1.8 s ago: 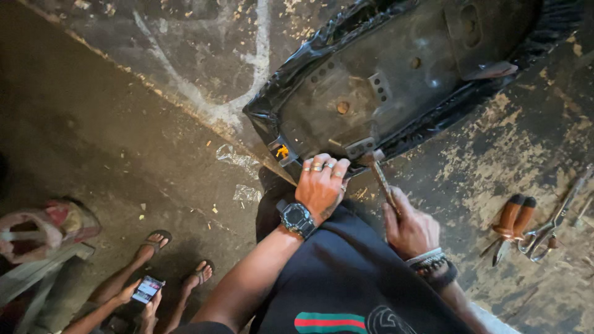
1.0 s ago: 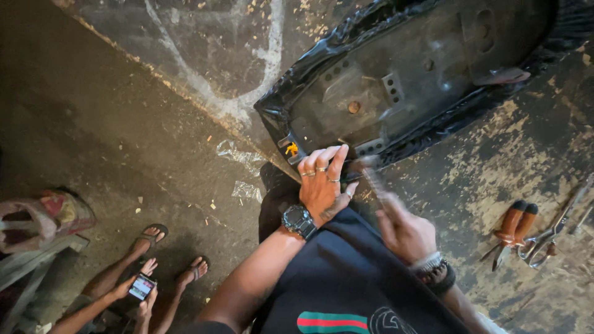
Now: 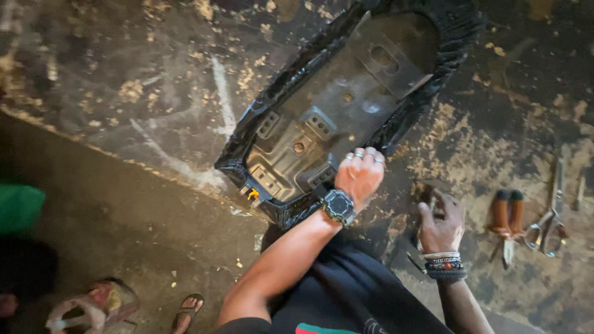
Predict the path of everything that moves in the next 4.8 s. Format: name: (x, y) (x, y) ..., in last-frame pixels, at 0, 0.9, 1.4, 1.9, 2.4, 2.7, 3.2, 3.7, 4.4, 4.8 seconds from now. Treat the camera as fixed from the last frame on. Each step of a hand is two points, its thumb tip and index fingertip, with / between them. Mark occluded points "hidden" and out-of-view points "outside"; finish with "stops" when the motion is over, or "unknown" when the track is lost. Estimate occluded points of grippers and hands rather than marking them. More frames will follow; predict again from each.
motorcycle seat with black swirl-patterned cover: (345, 107) (243, 62) (285, 150) (288, 131) (289, 102) (284, 72) (268, 72) (265, 79) (277, 161) (270, 170)
small hammer: (427, 206) (449, 202) (476, 197) stops
left hand: (378, 160)/(376, 154) (140, 174)/(166, 127) (224, 151)/(245, 127) (257, 174)/(252, 164) (362, 85)/(361, 52) (364, 30)/(354, 14) (352, 9)/(335, 13) (358, 29)/(346, 31) (353, 209)/(356, 193) (344, 221)/(347, 207)
right hand: (423, 206)/(435, 192) (459, 65)/(414, 59) (322, 150)/(364, 127) (314, 121)/(344, 99) (378, 70)/(395, 47) (375, 33)/(388, 15) (359, 9)/(364, 24) (358, 12)/(365, 39) (361, 212)/(364, 194) (354, 218)/(355, 205)

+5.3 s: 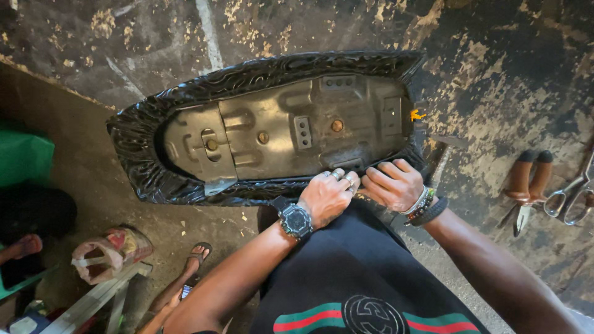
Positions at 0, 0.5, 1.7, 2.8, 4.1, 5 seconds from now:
small hammer: (440, 166) (440, 166) (440, 166) (422, 208) (431, 205) (417, 198)
right hand: (361, 186)/(365, 177) (407, 183)/(424, 166) (375, 188)/(374, 175) (422, 225)/(432, 203) (434, 219)/(440, 203) (426, 216)/(434, 195)

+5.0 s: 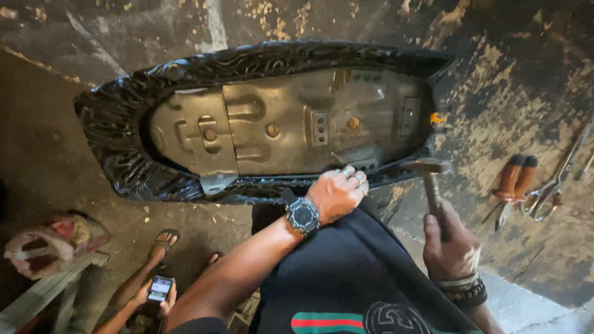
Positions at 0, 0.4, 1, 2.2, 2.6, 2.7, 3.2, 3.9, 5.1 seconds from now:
motorcycle seat with black swirl-patterned cover: (266, 125) (267, 126) (283, 110) outside outside (266, 4) (281, 94) (285, 108) (278, 114)
small hammer: (434, 199) (478, 176) (579, 169) (579, 169) (579, 169) (579, 169) (579, 169) (579, 169) (412, 194)
left hand: (359, 195)/(361, 188) (336, 204)/(348, 188) (338, 193)/(354, 170) outside outside outside (361, 160)/(363, 136) (347, 179)/(353, 162) (347, 181)/(355, 164)
right hand: (431, 214)/(439, 194) (469, 197)/(464, 191) (344, 177)/(361, 154) outside outside outside (356, 159)/(369, 132) (355, 172)/(363, 157) (404, 208)/(408, 190)

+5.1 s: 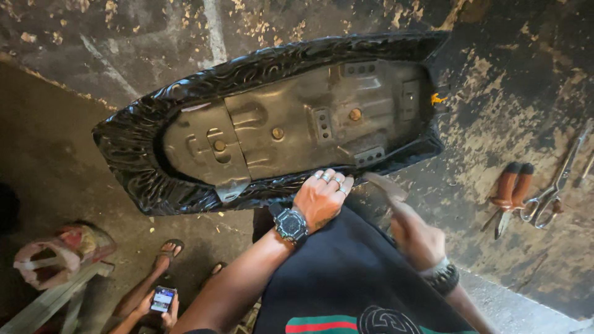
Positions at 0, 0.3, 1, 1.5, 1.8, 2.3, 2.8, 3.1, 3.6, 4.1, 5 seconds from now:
motorcycle seat with black swirl-patterned cover: (277, 128) (276, 128) (278, 126) (279, 121) (272, 108) outside outside outside outside (341, 29) (255, 74)
small hammer: (399, 207) (406, 209) (390, 196) (465, 190) stops
left hand: (343, 193)/(350, 177) (341, 193)/(348, 177) (345, 193)/(351, 178) (271, 211)/(279, 192) (267, 198)/(270, 174) (14, 68)/outside outside/(20, 48) outside/(41, 52) (71, 93)/(96, 103) (209, 160)/(214, 154) (250, 137)/(212, 134)
right hand: (399, 220)/(403, 203) (399, 216)/(404, 199) (398, 212)/(402, 201) (432, 178)/(477, 165) (302, 194)/(312, 168) outside outside outside (248, 13)/outside (364, 112)/(362, 107) (343, 75)/(348, 67)

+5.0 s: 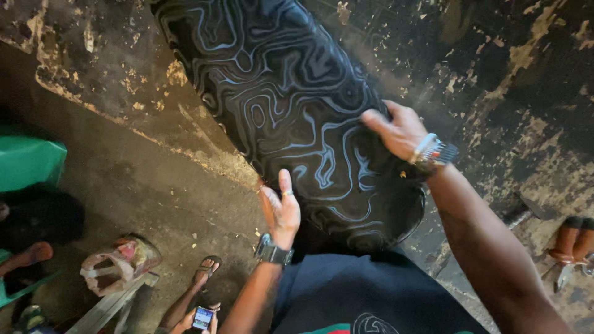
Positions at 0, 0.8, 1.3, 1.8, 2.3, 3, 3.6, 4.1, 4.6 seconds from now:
motorcycle seat with black swirl-patterned cover: (292, 111) (288, 109) (290, 112) (295, 119) (311, 125) (305, 116) (298, 105) (286, 101) (287, 104)
left hand: (285, 165)/(253, 161) (407, 159)/(387, 156) (404, 156)/(392, 154) (399, 189)/(417, 156) (349, 216)/(365, 172) (377, 199)/(391, 151) (401, 158)/(379, 151) (404, 156)/(386, 147) (405, 161)/(393, 148)
right hand: (370, 112)/(375, 104) (408, 175)/(403, 170) (400, 180)/(397, 177) (382, 167)/(399, 164) (399, 150)/(405, 169) (396, 163)/(396, 159) (423, 155)/(390, 166) (385, 189)/(405, 172) (395, 172)/(394, 188)

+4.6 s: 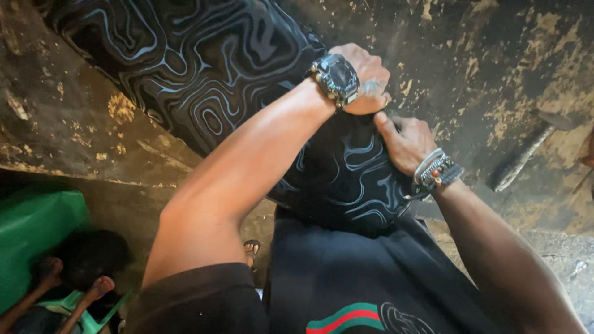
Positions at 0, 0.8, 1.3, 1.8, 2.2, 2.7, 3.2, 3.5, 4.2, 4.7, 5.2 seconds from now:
motorcycle seat with black swirl-patterned cover: (237, 83) (235, 80) (244, 84) (269, 97) (250, 108) (228, 103) (152, 207) (199, 152) (184, 165) (172, 112) (166, 98)
left hand: (387, 99)/(370, 89) (376, 87)/(368, 80) (384, 82)/(375, 77) (242, 172)/(224, 156) (225, 178)/(239, 171) (218, 177)/(224, 166) (183, 156)/(202, 124) (189, 172)/(205, 152) (270, 106)/(231, 87) (242, 6)/(226, 5) outside
right hand: (379, 116)/(388, 133) (331, 133)/(373, 111) (346, 109)/(369, 111) (374, 71)/(375, 96) (340, 70)/(348, 76) (299, 126)/(325, 102) (289, 172)/(320, 120) (299, 147)/(325, 94) (297, 130)/(297, 48) (269, 82)/outside (256, 66)/outside

